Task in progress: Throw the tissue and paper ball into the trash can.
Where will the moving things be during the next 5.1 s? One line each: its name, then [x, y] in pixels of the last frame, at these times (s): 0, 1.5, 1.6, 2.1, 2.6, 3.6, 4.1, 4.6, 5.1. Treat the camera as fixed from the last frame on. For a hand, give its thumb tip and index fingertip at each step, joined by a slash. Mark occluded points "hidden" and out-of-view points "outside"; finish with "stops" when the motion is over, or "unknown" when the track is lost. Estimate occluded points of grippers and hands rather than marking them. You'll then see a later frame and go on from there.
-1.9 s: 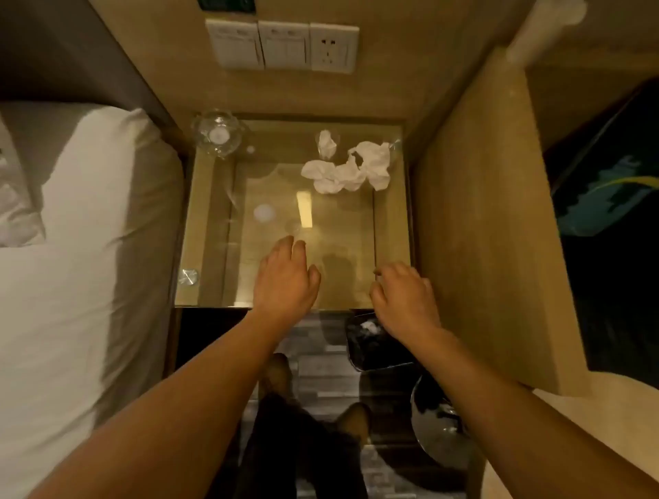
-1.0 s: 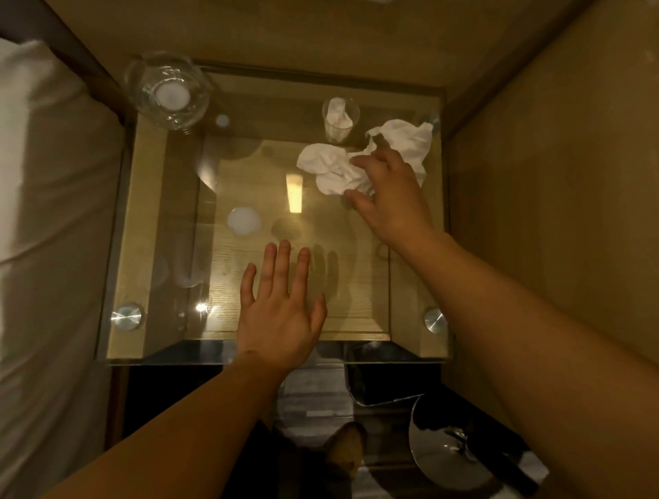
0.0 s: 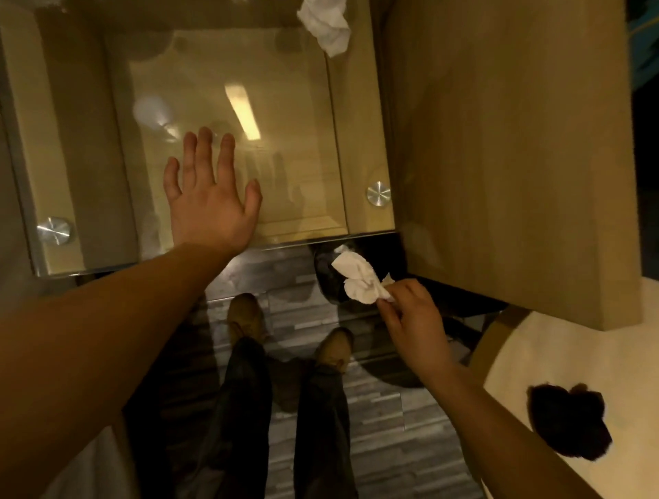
crumpled white tissue: [359, 277] hidden hidden [343, 250] hidden hidden hidden hidden hidden
crumpled white tissue: [326, 23] [323, 33] [337, 53] [385, 268] [343, 254] hidden hidden hidden hidden
small clear cup with paper ball: outside outside outside outside outside outside [373, 125] [393, 271] [349, 265]
right hand: [383, 304]/[383, 300] [319, 7]/[326, 26] [338, 31]/[346, 54] [384, 263]/[384, 276] [374, 270]/[368, 272] outside [347, 142]/[371, 105] [377, 279]/[395, 260] [379, 285]/[402, 267]

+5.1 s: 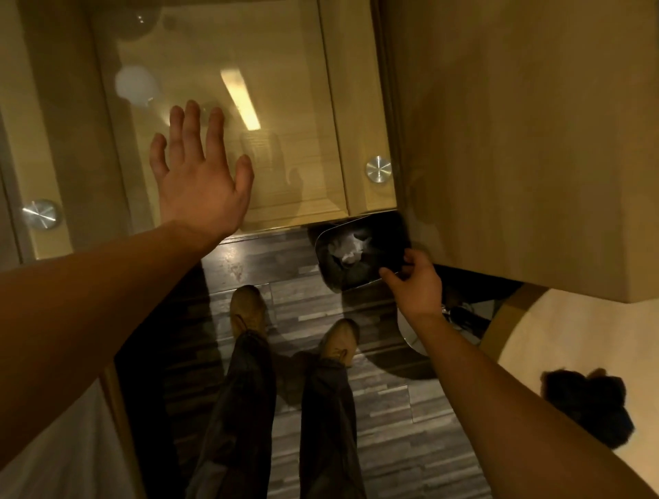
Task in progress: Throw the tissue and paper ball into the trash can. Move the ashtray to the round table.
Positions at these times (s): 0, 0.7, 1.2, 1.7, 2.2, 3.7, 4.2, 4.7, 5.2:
round glass ashtray: outside outside outside outside outside outside outside [633, 371] [631, 371]
left hand: [241, 153]/[208, 108] outside outside outside outside outside outside [654, 373]/[643, 351] [618, 389]/[590, 349]
right hand: [382, 270]/[405, 251] [169, 65]/[223, 11] outside outside outside outside outside outside [656, 438]/[657, 443]

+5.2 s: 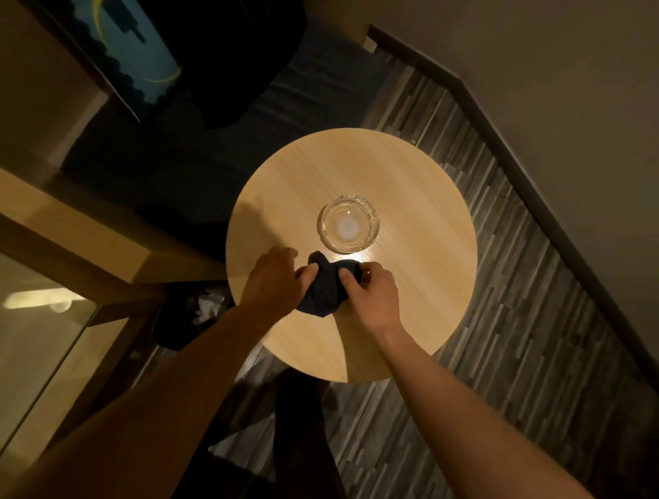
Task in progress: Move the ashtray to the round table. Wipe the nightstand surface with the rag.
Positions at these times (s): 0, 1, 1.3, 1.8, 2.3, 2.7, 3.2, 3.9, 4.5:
dark rag: [327, 284] [98, 384] outside outside outside outside outside outside outside
left hand: [313, 263]/[294, 251] outside outside outside outside outside outside outside outside
right hand: [344, 271]/[350, 272] outside/[7, 391] outside outside outside outside outside outside outside

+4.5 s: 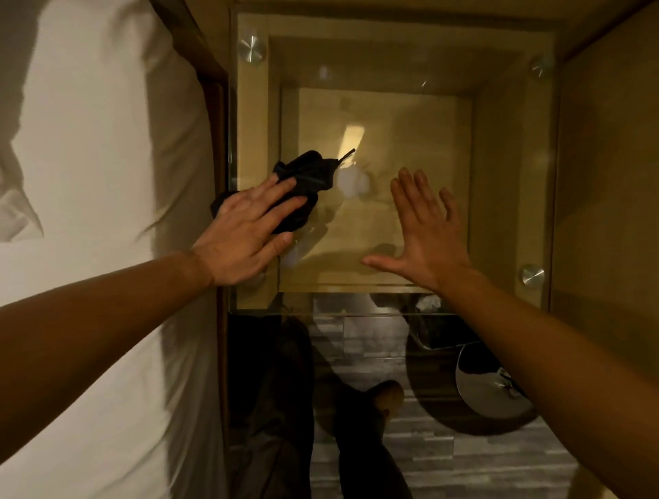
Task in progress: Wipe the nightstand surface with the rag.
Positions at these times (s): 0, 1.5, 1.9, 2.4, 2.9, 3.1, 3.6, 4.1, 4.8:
dark rag: [295, 187] [362, 288] [406, 168] [338, 43] [321, 68] [325, 109] [337, 190] [331, 259] [338, 321]
left hand: [290, 231]/[299, 195] [344, 278]/[359, 258] [326, 177]/[314, 141] [300, 165]/[284, 119] [300, 165]/[284, 120] [300, 165]/[284, 119] [302, 163]/[283, 118] [306, 164]/[285, 118] [340, 236]/[326, 188]
right hand: [364, 255]/[398, 180] [352, 316]/[355, 251] [393, 169]/[395, 133] [340, 61]/[333, 6] [324, 91]/[311, 51] [331, 134]/[314, 94] [343, 217]/[323, 179] [334, 287]/[318, 247] [349, 339]/[328, 323]

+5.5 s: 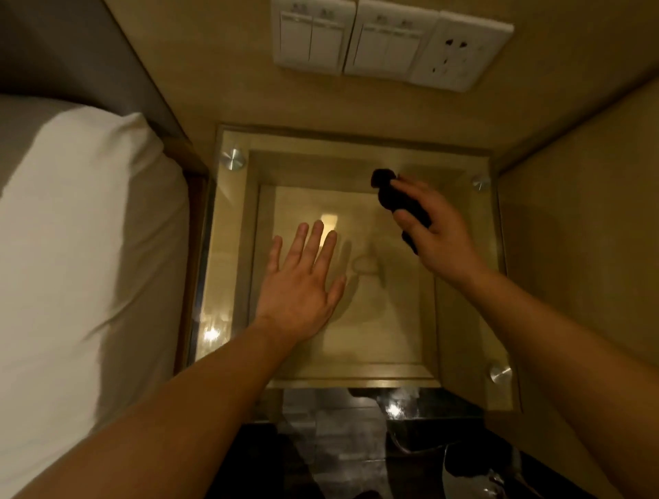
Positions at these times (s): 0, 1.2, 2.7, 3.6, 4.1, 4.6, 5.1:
dark rag: [401, 205] [374, 277] [421, 390] [427, 165] [432, 229] [434, 326] [434, 417]
left hand: [343, 272]/[330, 227] [341, 272]/[328, 229] [402, 293]/[391, 249] [398, 296]/[388, 253] [399, 294]/[391, 250] [401, 293]/[390, 250] [408, 293]/[394, 249]
right hand: [399, 214]/[393, 185] [380, 299]/[367, 269] [437, 413]/[421, 384] [425, 181]/[418, 160] [434, 250]/[424, 222] [437, 355]/[426, 317] [451, 448]/[431, 417]

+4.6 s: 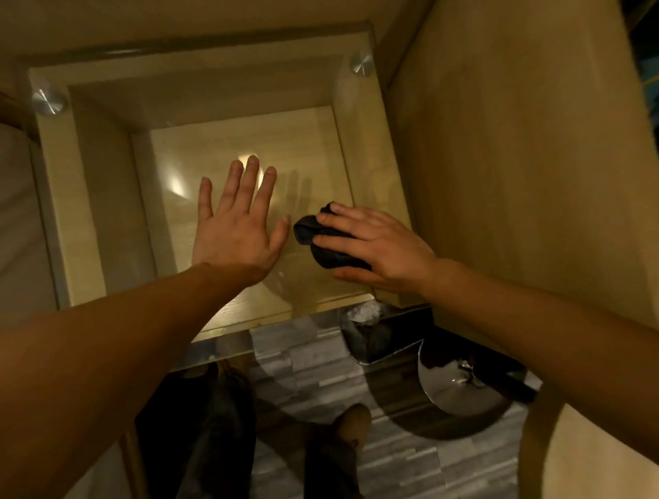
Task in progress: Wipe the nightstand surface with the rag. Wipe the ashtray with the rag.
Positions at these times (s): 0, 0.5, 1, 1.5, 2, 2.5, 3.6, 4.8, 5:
dark rag: [326, 239] [340, 327] [418, 157] [346, 33] [360, 104] [382, 212] outside outside outside
left hand: [283, 212]/[264, 168] [286, 209]/[265, 164] [349, 210]/[333, 168] [347, 215]/[333, 176] [347, 213]/[333, 169] [347, 211]/[332, 168] outside outside outside
right hand: [333, 267]/[317, 231] [362, 352]/[337, 328] [418, 178]/[410, 146] [347, 57]/[342, 35] [363, 125]/[359, 101] [386, 235]/[383, 209] outside outside outside

